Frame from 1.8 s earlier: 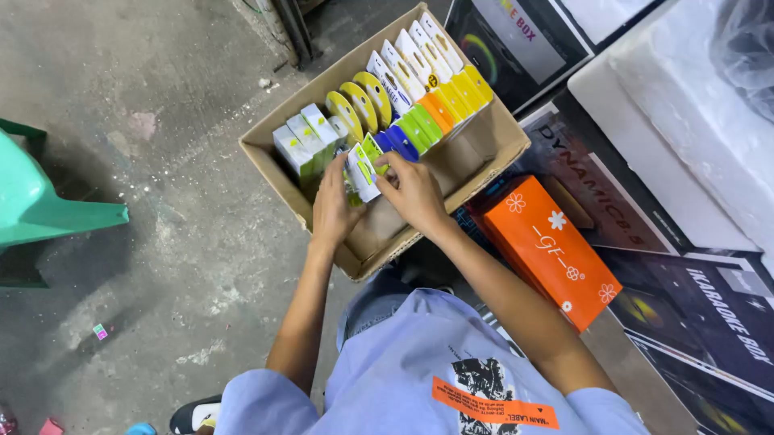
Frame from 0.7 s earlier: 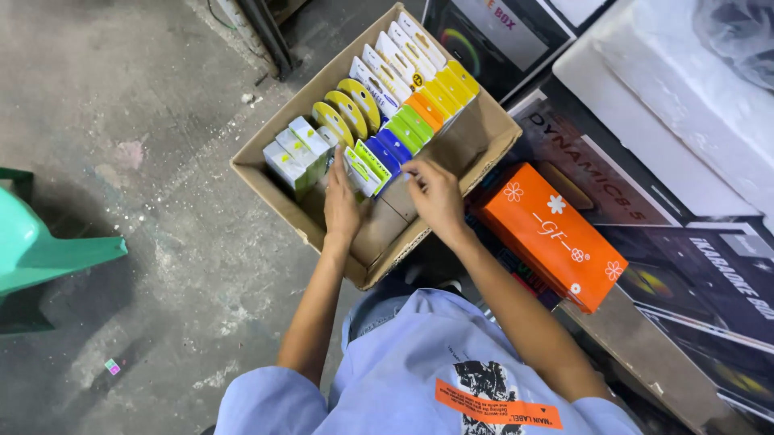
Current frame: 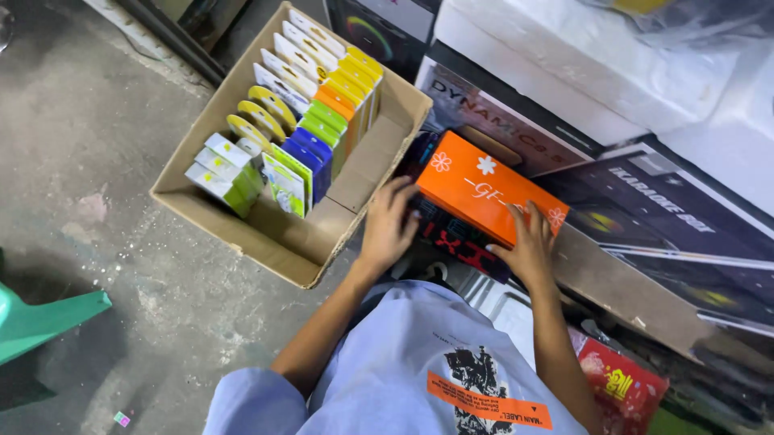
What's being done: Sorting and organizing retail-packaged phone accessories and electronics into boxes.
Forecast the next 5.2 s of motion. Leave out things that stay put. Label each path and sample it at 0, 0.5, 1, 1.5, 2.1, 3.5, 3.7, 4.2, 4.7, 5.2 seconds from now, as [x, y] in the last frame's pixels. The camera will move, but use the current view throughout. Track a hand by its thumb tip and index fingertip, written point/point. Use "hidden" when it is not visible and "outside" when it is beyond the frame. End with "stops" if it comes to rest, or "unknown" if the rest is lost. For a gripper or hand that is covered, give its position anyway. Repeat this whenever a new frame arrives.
orange GF shoebox: [491, 193] [509, 180] [540, 173] [550, 177] [531, 203] [412, 288] [412, 288] [412, 288] [412, 288] [443, 264]
green and white cable pack: hidden hidden [510, 199] [503, 207] [464, 168] [379, 240] [390, 243] [345, 215] [260, 208] [274, 196]
left hand: [416, 217]/[414, 187] [462, 225]/[472, 210] [481, 191]/[490, 174] [483, 184]/[489, 180] [416, 188]/[423, 179] [337, 251]/[343, 243] [344, 252]/[349, 243] [366, 266]/[297, 213] [294, 226]/[240, 203] [302, 219]/[249, 196]
right hand: [490, 249]/[511, 205] [527, 226]/[548, 195] [577, 193]/[598, 179] [582, 191]/[601, 178] [562, 195]/[565, 182] [424, 215]/[418, 206] [438, 216]/[434, 208] [379, 205]/[372, 197] [330, 217]/[316, 201] [446, 278]/[450, 233]

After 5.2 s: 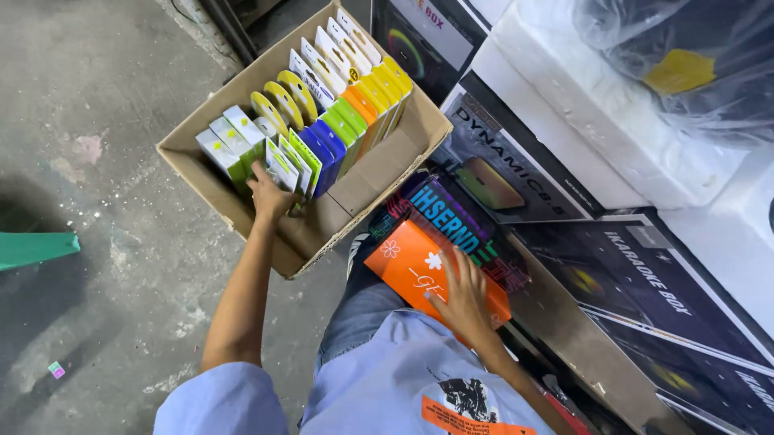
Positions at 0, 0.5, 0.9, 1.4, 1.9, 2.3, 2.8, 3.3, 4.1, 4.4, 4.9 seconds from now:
orange GF shoebox: [429, 278] [450, 268] [472, 255] [471, 245] [478, 243] [487, 228] [499, 216] [499, 215] [474, 228] stops
black shoebox with colorful lettering: [457, 226] [457, 226] [436, 205] [421, 247] [423, 247] [430, 230] [415, 227] stops
green and white cable pack: hidden hidden hidden hidden hidden hidden [486, 218] [471, 222] [477, 234] [384, 211] [241, 181]
left hand: [303, 198]/[258, 162] [303, 201]/[253, 166] [397, 245]/[393, 244] [391, 229]/[415, 243] [424, 234]/[428, 272] [430, 226]/[440, 237] [466, 213]/[475, 201] [467, 246]/[493, 226] [435, 219]/[449, 211] [347, 206]/[351, 197] [238, 193]/[221, 173]
right hand: [428, 293]/[443, 251] [439, 287]/[464, 242] [465, 268]/[486, 225] [469, 257]/[496, 218] [461, 276]/[501, 216] [483, 261]/[500, 212] [551, 220]/[564, 211] [549, 230]/[557, 232] [481, 258]/[488, 225] [417, 227]/[409, 209] [248, 173]/[250, 164]

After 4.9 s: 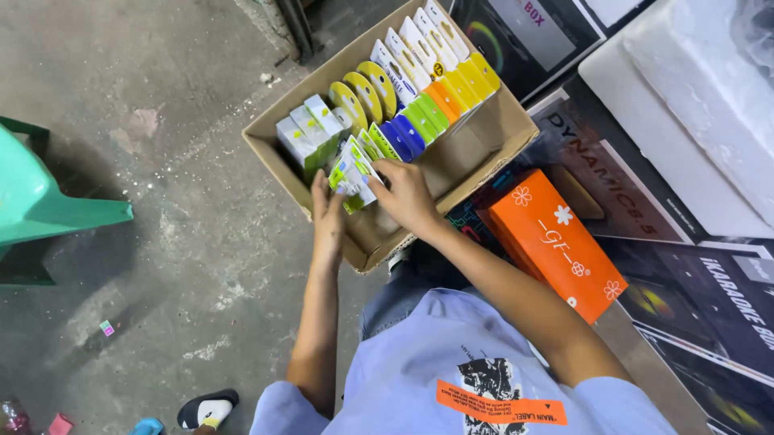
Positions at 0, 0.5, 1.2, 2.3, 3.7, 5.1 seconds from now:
orange GF shoebox: [556, 245] [556, 245] [556, 245] [548, 236] [574, 239] [574, 251]
green and white cable pack: [352, 181] [343, 171] [356, 174] [368, 175] stops
left hand: [339, 190]/[321, 168] [339, 175]/[328, 172] [334, 167]/[335, 165] [508, 204]/[518, 181] [543, 233]/[542, 234] [579, 197]/[624, 142]
right hand: [368, 177]/[370, 167] [358, 175]/[359, 167] [381, 175]/[384, 167] [538, 262]/[583, 225] [643, 250]/[676, 247] [557, 226]/[560, 211]

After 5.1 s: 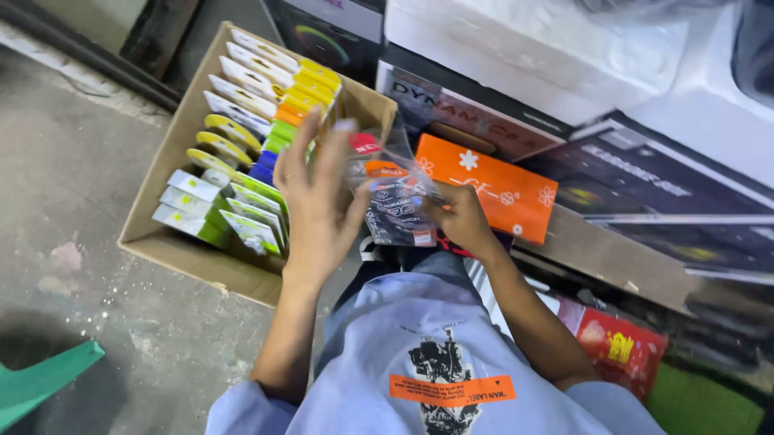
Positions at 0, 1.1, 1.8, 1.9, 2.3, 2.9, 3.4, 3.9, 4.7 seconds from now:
clear cable bag with orange label: [394, 203] [239, 230] [207, 233] [220, 225] [216, 229] [249, 250] [245, 258] [240, 264] [246, 270]
clear cable bag with red NEW label: [373, 163] [299, 191] [288, 179] [263, 185] [239, 214] [260, 248] [254, 252] [247, 258] [246, 261]
left hand: [373, 189]/[356, 135] [224, 250]/[220, 243] [193, 256]/[191, 245] [199, 245]/[196, 236] [186, 225]/[188, 228] [211, 240]/[191, 220] [242, 242]/[201, 233] [224, 239]/[196, 228] [225, 251]/[225, 235]
right hand: [417, 204]/[414, 188] [327, 205]/[310, 209] [310, 196]/[292, 201] [290, 207]/[270, 208] [256, 261]/[236, 230] [268, 260]/[258, 250] [263, 273]/[259, 260] [261, 247]/[262, 237] [269, 242]/[278, 244]

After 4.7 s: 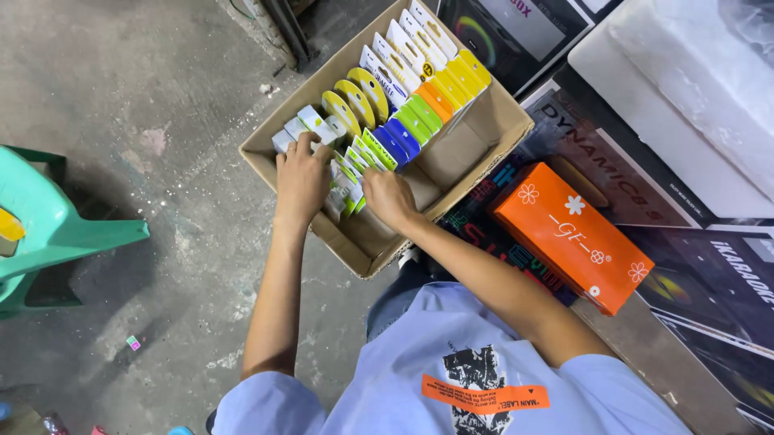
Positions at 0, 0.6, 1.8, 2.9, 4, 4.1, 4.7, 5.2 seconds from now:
orange GF shoebox: [571, 236] [571, 236] [571, 236] [532, 214] [529, 210] [535, 214] outside outside
black shoebox with colorful lettering: [508, 244] [508, 244] [508, 244] [489, 227] [492, 227] [492, 226] [527, 229] [508, 226]
clear cable bag with orange label: [333, 197] [329, 191] [346, 166] stops
clear cable bag with red NEW label: [339, 189] [337, 191] [351, 166] stops
left hand: [322, 170]/[329, 156] [309, 168]/[323, 150] [442, 218]/[458, 199] [474, 226]/[475, 228] [475, 216]/[477, 220] [475, 212]/[475, 219] [491, 231]/[498, 240] [479, 226]/[485, 235]
right hand: [363, 180]/[368, 185] [344, 193]/[348, 188] [523, 180]/[523, 170] [586, 273]/[572, 269] [592, 278]/[584, 272] [599, 284]/[591, 280] outside outside

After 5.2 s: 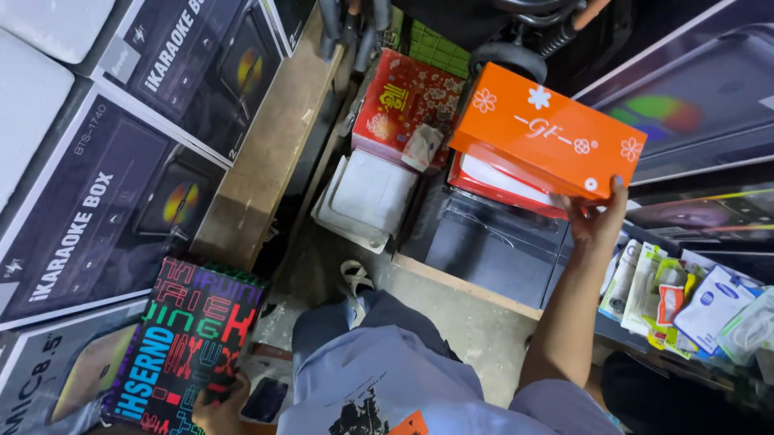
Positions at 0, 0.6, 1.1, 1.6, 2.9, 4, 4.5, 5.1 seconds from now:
black shoebox with colorful lettering: [187, 348] [178, 344] [172, 348] [161, 380] [128, 368] outside outside outside
left hand: [199, 380]/[210, 361] [191, 384]/[208, 365] [187, 386]/[195, 360] [175, 430]/[188, 412] outside outside outside outside
right hand: [619, 179]/[608, 176] [480, 176]/[459, 172] [438, 198]/[429, 190] [269, 333]/[263, 320] [248, 311]/[237, 312] outside outside outside

